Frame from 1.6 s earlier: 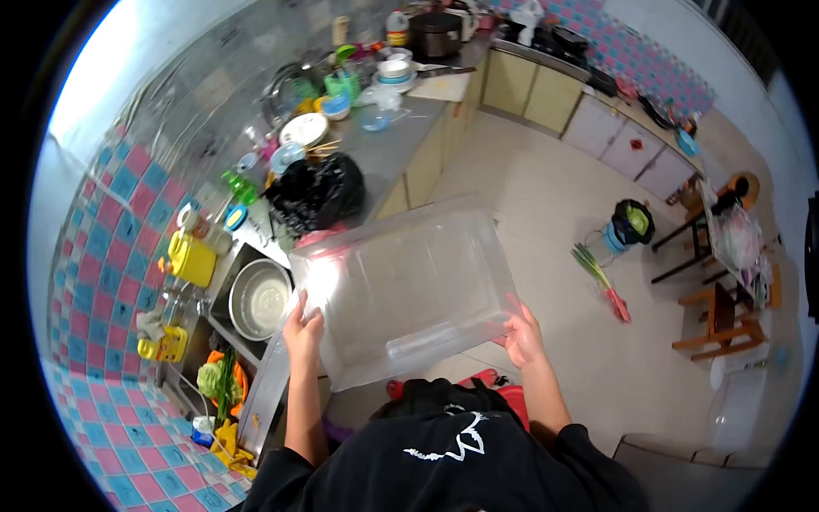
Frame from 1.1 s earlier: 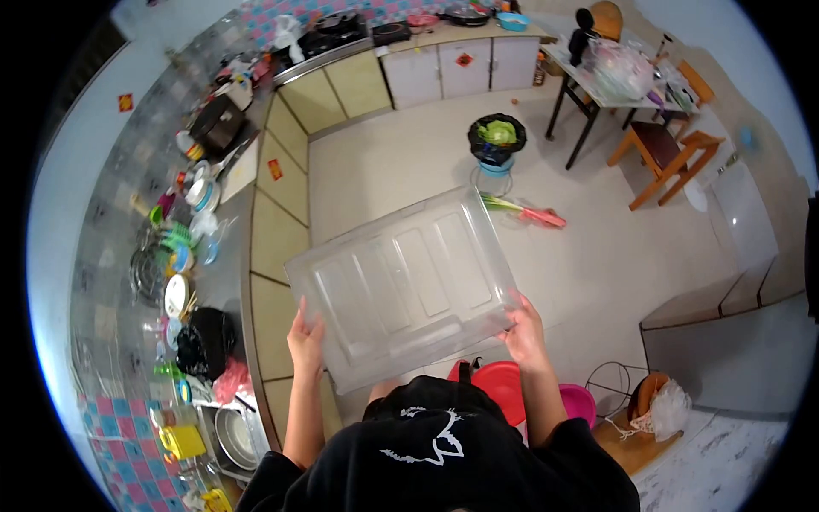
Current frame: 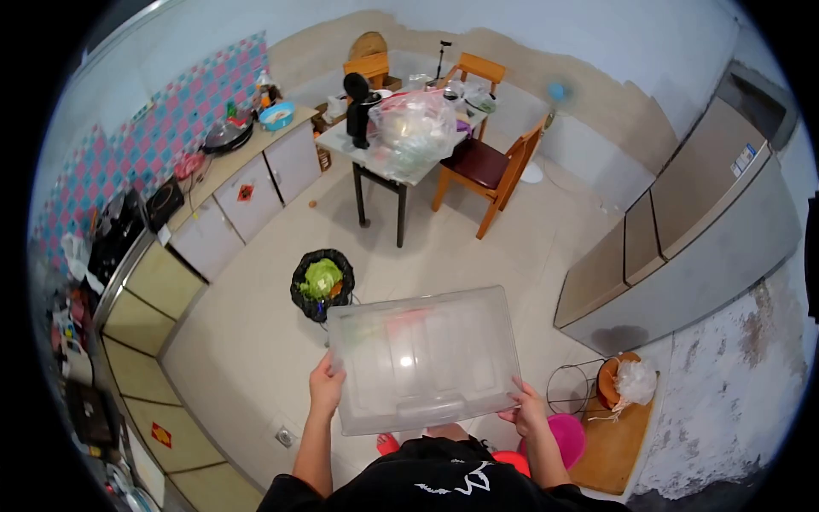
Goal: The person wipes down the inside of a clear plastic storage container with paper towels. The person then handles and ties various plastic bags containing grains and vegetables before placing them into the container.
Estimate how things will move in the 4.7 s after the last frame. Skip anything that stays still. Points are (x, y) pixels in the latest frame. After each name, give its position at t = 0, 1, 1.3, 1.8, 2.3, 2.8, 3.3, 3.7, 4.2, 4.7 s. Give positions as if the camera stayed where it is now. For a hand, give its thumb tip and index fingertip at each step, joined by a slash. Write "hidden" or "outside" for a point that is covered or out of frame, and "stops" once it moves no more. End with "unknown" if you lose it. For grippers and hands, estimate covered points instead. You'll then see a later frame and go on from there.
clear plastic storage container: (425, 360) (532, 176) (535, 149) (534, 129) (523, 102) (524, 100) (522, 97) (514, 97) (504, 98) (487, 102)
left hand: (344, 374)/(332, 348) (489, 168)/(475, 167) (503, 144)/(481, 151) (521, 132)/(507, 129) (512, 107)/(500, 106) (526, 104)/(513, 104) (538, 105)/(525, 103) (532, 107)/(519, 105) (515, 98)/(509, 103) (516, 97)/(511, 102)
right hand: (514, 398)/(513, 377) (587, 214)/(582, 210) (585, 178)/(580, 176) (582, 148)/(575, 147) (568, 117)/(563, 115) (564, 109)/(558, 109) (556, 98)/(551, 101) (535, 104)/(533, 106) (523, 87)/(520, 89) (498, 86)/(497, 88)

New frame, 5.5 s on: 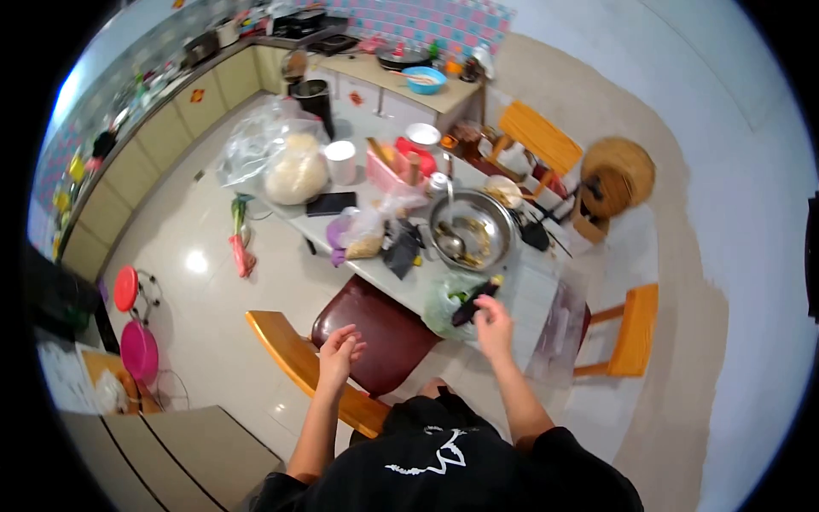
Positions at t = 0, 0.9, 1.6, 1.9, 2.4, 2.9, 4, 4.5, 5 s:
white paper roll: (340, 163) (337, 161) (329, 255) (334, 262) (359, 265) (329, 169) (350, 165) stops
white paper towel sheet: hidden hidden hidden hidden (413, 230) (444, 228) (469, 272) (571, 282) (525, 285)
left hand: (351, 336)/(354, 326) (312, 308)/(311, 300) (321, 256)/(319, 248) (337, 263)/(310, 252) (328, 261)/(350, 250) (334, 170)/(314, 163) (323, 232)/(320, 228) (469, 357)/(467, 347) (514, 376)/(510, 357)
right hand: (480, 312)/(480, 304) (330, 171)/(336, 149) (356, 281)/(349, 230) (369, 250)/(364, 258) (424, 213)/(416, 213) (454, 217)/(449, 208) (480, 272)/(481, 257) (562, 297)/(571, 289) (507, 296)/(512, 278)

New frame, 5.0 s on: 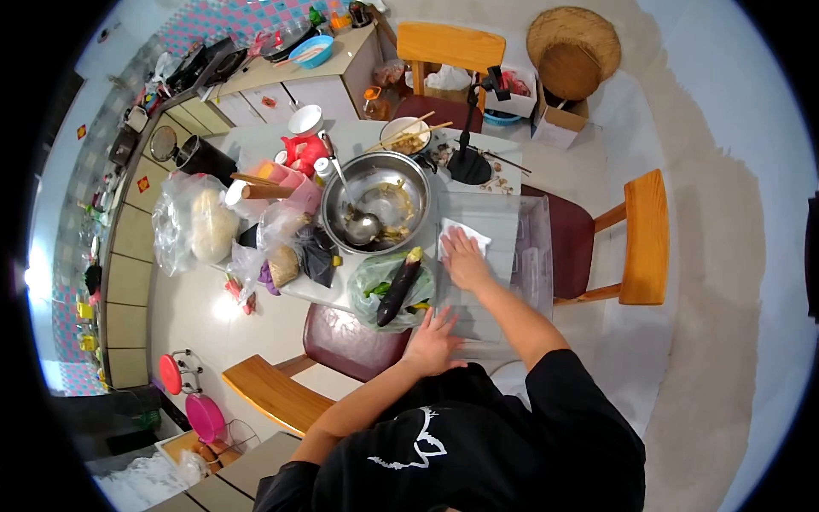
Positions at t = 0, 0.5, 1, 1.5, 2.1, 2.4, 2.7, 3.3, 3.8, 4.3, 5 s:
white paper towel sheet: (465, 238) (466, 242) (466, 220) (510, 224) (476, 240) (487, 237) (503, 264) (478, 278) (479, 299) (468, 272) (451, 232)
left hand: (464, 365)/(459, 339) (461, 365)/(451, 347) (462, 364)/(450, 347) (463, 358)/(457, 344) (464, 358)/(458, 346) (470, 353)/(456, 345) (471, 353)/(455, 346) (473, 353)/(454, 347) (469, 350)/(458, 315) (467, 350)/(450, 303) (472, 352)/(462, 311)
right hand: (446, 260)/(446, 237) (449, 256)/(447, 235) (446, 236)/(446, 215) (490, 234)/(502, 214) (458, 248)/(476, 235) (476, 257)/(482, 238) (486, 280)/(504, 263) (482, 304)/(476, 283) (464, 317)/(466, 317) (504, 331)/(505, 326) (461, 225)/(453, 222)

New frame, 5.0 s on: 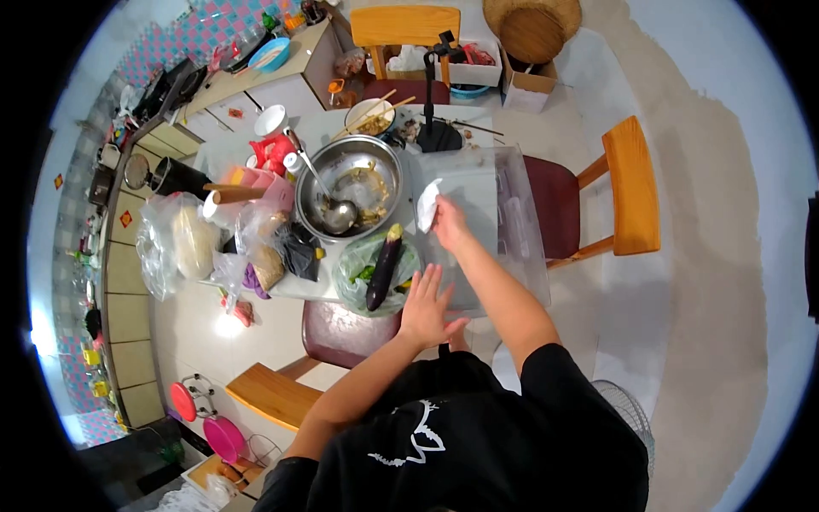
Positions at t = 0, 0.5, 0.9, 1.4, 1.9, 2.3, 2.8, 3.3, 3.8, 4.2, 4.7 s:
white paper towel sheet: (429, 205) (430, 175) (420, 173) (419, 215) (459, 212) (503, 203) (491, 244) (475, 292) (437, 251) (393, 277) (394, 284)
left hand: (467, 323)/(450, 282) (462, 324)/(449, 311) (455, 323)/(440, 316) (455, 322)/(442, 315) (456, 321)/(445, 312) (457, 324)/(440, 316) (459, 323)/(437, 314) (457, 320)/(447, 283) (300, 265)/(291, 264) (264, 235)/(257, 237) (246, 241)/(247, 238)
right hand: (437, 196)/(429, 194) (431, 169)/(433, 171) (418, 173)/(417, 174) (423, 222)/(423, 220) (468, 234)/(466, 228) (496, 230)/(496, 223) (506, 282)/(504, 279) (461, 292)/(464, 289) (446, 248)/(444, 243) (403, 268)/(400, 266) (404, 273)/(400, 273)

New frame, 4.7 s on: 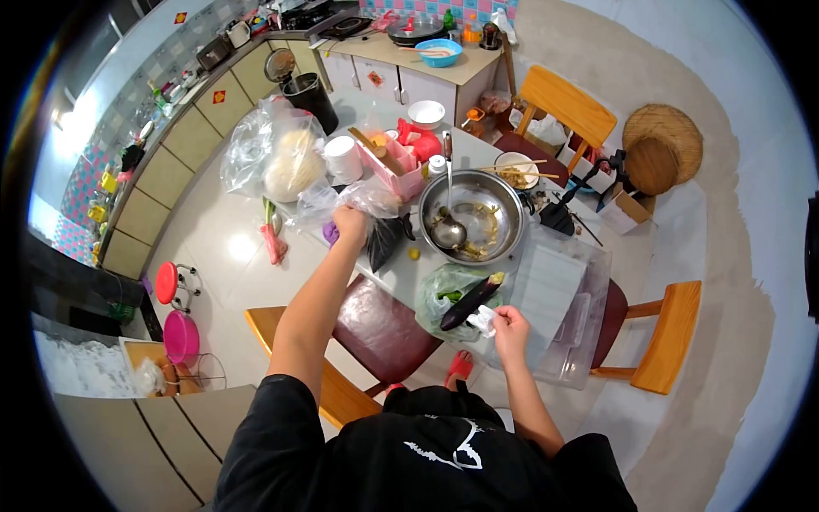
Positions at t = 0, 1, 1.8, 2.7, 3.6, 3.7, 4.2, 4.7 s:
white paper towel sheet: (482, 320) (389, 291) (389, 329) (405, 346) (368, 373) (369, 374) (358, 385) hidden
clear bag of black grains: (385, 237) (369, 279) (356, 296) (378, 355) (365, 373) (365, 374) (374, 382) (378, 382)
left hand: (364, 203)/(366, 201) (348, 250)/(351, 252) (322, 275)/(314, 316) (366, 345)/(370, 344) (347, 367)/(349, 362) (345, 368)/(348, 362) (345, 362)/(353, 358) (355, 358)/(362, 356)
right hand: (496, 316)/(493, 314) (392, 288)/(400, 277) (374, 296)/(376, 311) (380, 344)/(383, 333) (350, 375)/(358, 362) (351, 376)/(358, 363) (354, 372)/(356, 364) (366, 371)/(361, 363)

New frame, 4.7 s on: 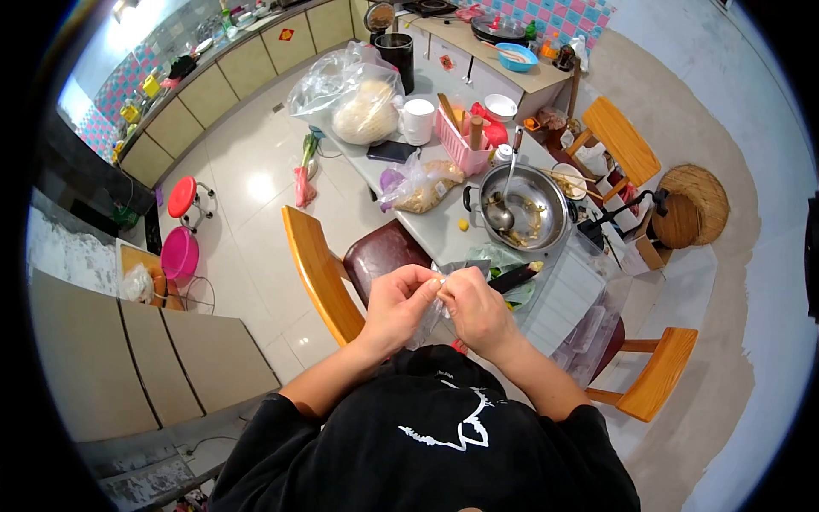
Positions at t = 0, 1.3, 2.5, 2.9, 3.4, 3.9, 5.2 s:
white paper towel sheet: hidden hidden hidden (465, 321) (462, 346) (467, 358) (464, 347)
clear bag of black grains: (431, 321) (422, 330) (442, 331) (425, 330) (428, 333) (428, 346) (444, 335)
left hand: (437, 282)/(442, 283) (437, 299)/(435, 309) (444, 320)/(437, 318) (432, 300)/(427, 306) (435, 305)/(435, 309) (437, 315)/(438, 323) (445, 313)/(446, 313)
right hand: (446, 297)/(448, 285) (466, 310)/(471, 306) (459, 317)/(459, 310) (453, 310)/(454, 304) (447, 303)/(441, 297) (450, 325)/(450, 298) (462, 320)/(465, 313)

